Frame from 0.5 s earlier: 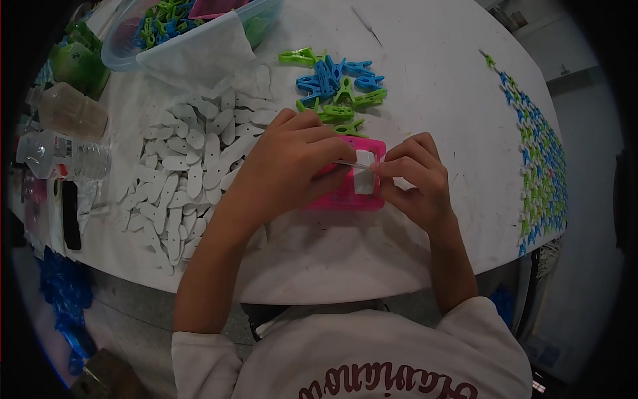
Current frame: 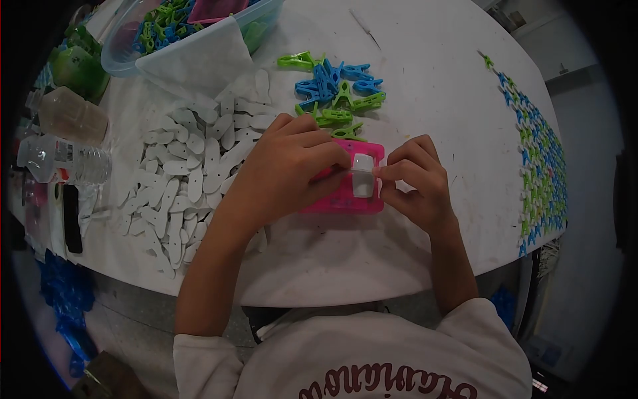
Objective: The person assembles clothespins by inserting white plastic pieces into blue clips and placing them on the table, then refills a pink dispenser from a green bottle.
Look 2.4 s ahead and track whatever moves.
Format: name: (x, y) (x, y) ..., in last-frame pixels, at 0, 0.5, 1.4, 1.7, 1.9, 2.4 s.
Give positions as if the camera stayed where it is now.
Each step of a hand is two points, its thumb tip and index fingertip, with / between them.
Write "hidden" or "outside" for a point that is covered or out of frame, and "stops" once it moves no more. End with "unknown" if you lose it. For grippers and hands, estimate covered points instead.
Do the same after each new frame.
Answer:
flat white plastic piece: (358, 170) (361, 171) (364, 168) (369, 157) (357, 134) (343, 125)
left hand: (337, 177)/(339, 166) (340, 178)/(341, 168) (353, 179)/(356, 168) (352, 169)/(355, 151) (347, 152)/(342, 138) (331, 134)/(335, 127)
right hand: (386, 181)/(380, 174) (391, 179)/(389, 176) (374, 169)/(369, 149) (368, 163)/(371, 131) (396, 131)/(408, 81) (376, 114)/(381, 96)

